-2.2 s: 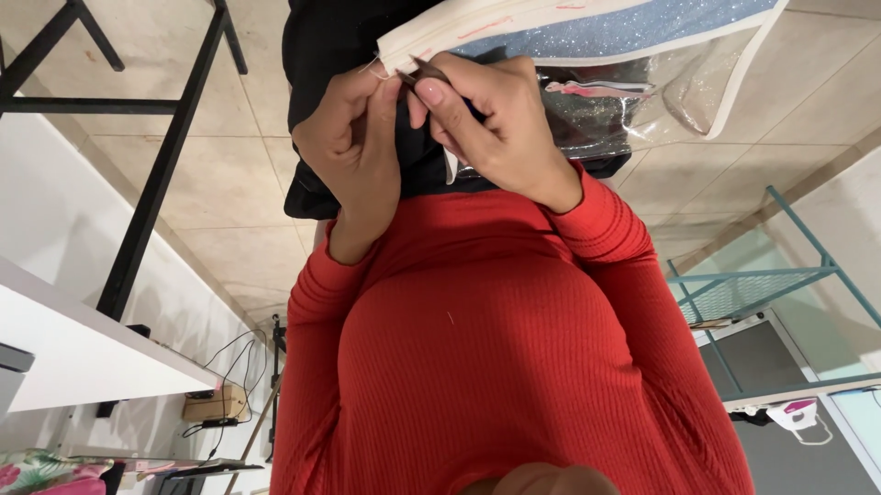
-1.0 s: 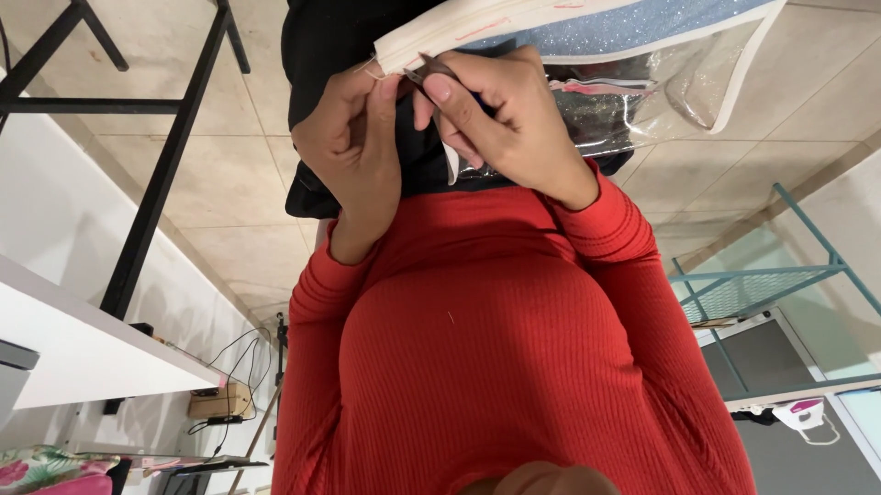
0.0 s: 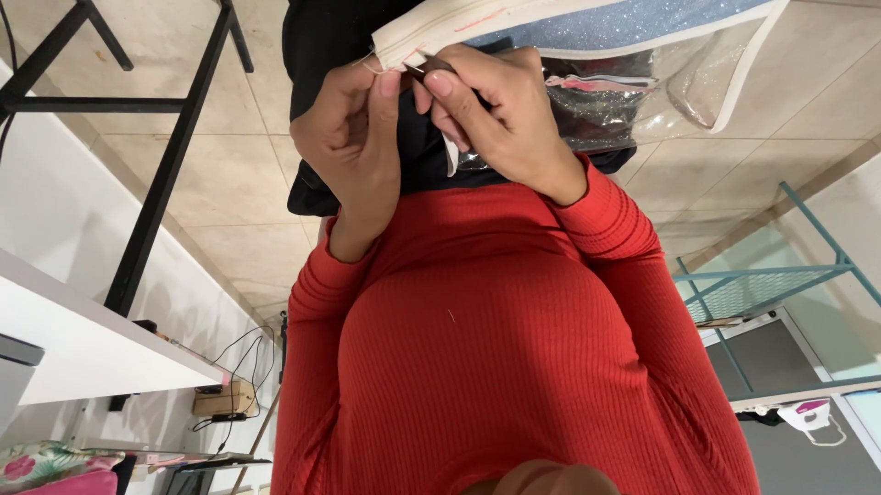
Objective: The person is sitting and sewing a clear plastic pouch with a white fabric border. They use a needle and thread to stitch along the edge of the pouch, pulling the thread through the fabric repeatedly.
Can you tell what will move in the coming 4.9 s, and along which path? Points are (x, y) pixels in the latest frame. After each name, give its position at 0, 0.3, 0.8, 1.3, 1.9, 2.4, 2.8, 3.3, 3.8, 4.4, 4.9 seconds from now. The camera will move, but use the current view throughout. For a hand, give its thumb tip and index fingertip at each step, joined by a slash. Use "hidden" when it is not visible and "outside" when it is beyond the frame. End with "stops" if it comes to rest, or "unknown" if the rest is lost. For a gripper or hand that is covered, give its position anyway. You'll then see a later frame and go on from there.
thread snips with dark blue handle: (453, 81) (453, 82) (452, 82) (452, 83) (453, 80) (452, 82) (452, 82) (466, 109) (459, 96) stops
right hand: (434, 74)/(425, 113) (430, 74)/(426, 117) (431, 73)/(423, 113) (431, 77)/(430, 123) (434, 74)/(426, 121) (432, 77)/(428, 123) (436, 76)/(424, 118) (487, 94)/(420, 119) (427, 92)/(420, 95) (425, 85)/(424, 103) (425, 85)/(421, 100)

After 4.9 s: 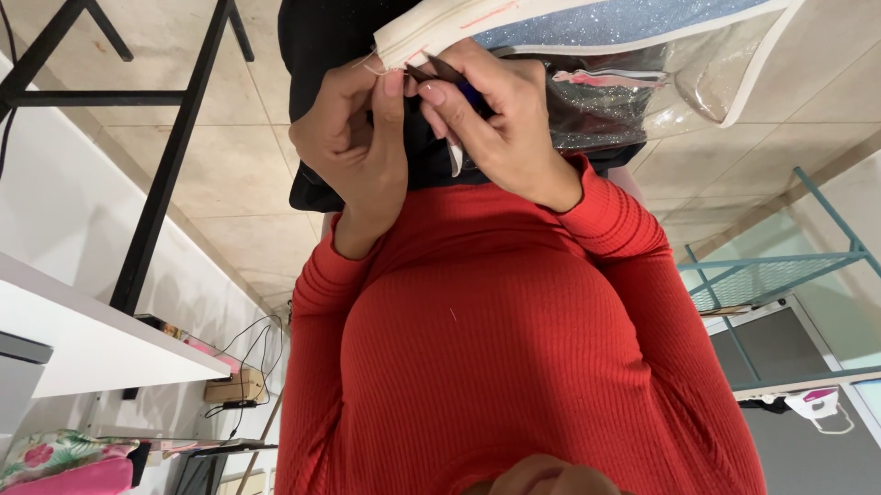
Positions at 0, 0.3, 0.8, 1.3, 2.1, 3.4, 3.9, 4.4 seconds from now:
clear plastic zipper pouch with white border and blue band: (597, 47) (600, 42) (594, 59) (630, 38) (625, 70) (619, 55) stops
thread snips with dark blue handle: (458, 85) (458, 75) (510, 101) hidden hidden hidden hidden hidden
slim silver metal pointed tool: hidden hidden hidden hidden hidden (588, 49) (621, 112) (539, 45)
left hand: (391, 75)/(396, 69) (393, 74)/(402, 64) (389, 77)/(393, 72) (387, 53)/(397, 51) (391, 57)/(396, 35) (417, 49)/(419, 45) (413, 53)/(415, 32) (414, 51)/(417, 39)
right hand: (425, 81)/(421, 96) (427, 71)/(439, 86) (469, 90)/(481, 81) outside (640, 84)/(665, 90) (531, 17)/(543, 18) (568, 68)/(570, 78) (479, 28)/(484, 22)

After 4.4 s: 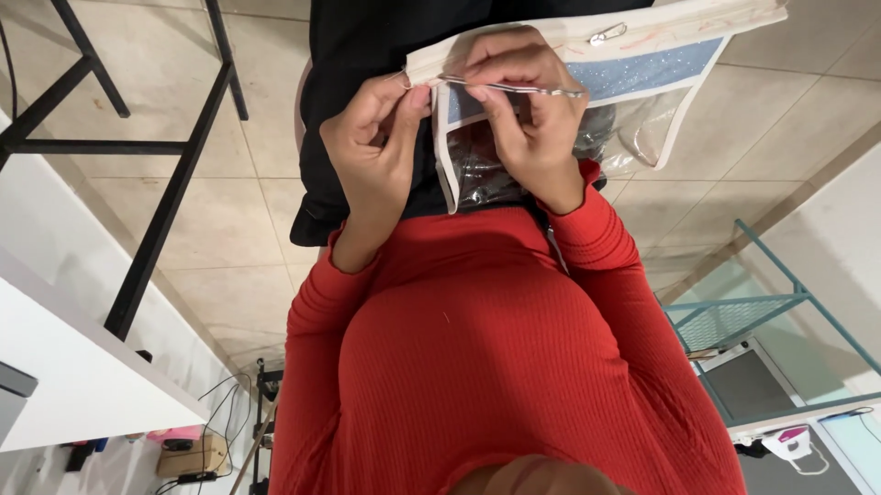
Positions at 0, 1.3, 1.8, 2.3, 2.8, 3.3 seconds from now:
slim silver metal pointed tool: (513, 87) (513, 95) (512, 116) (525, 95) (506, 105) (506, 107)
right hand: (472, 75)/(475, 71) (474, 81)/(474, 79) (470, 94)/(470, 94) (489, 80)/(493, 81) (467, 88)/(460, 94) (467, 87)/(461, 89)

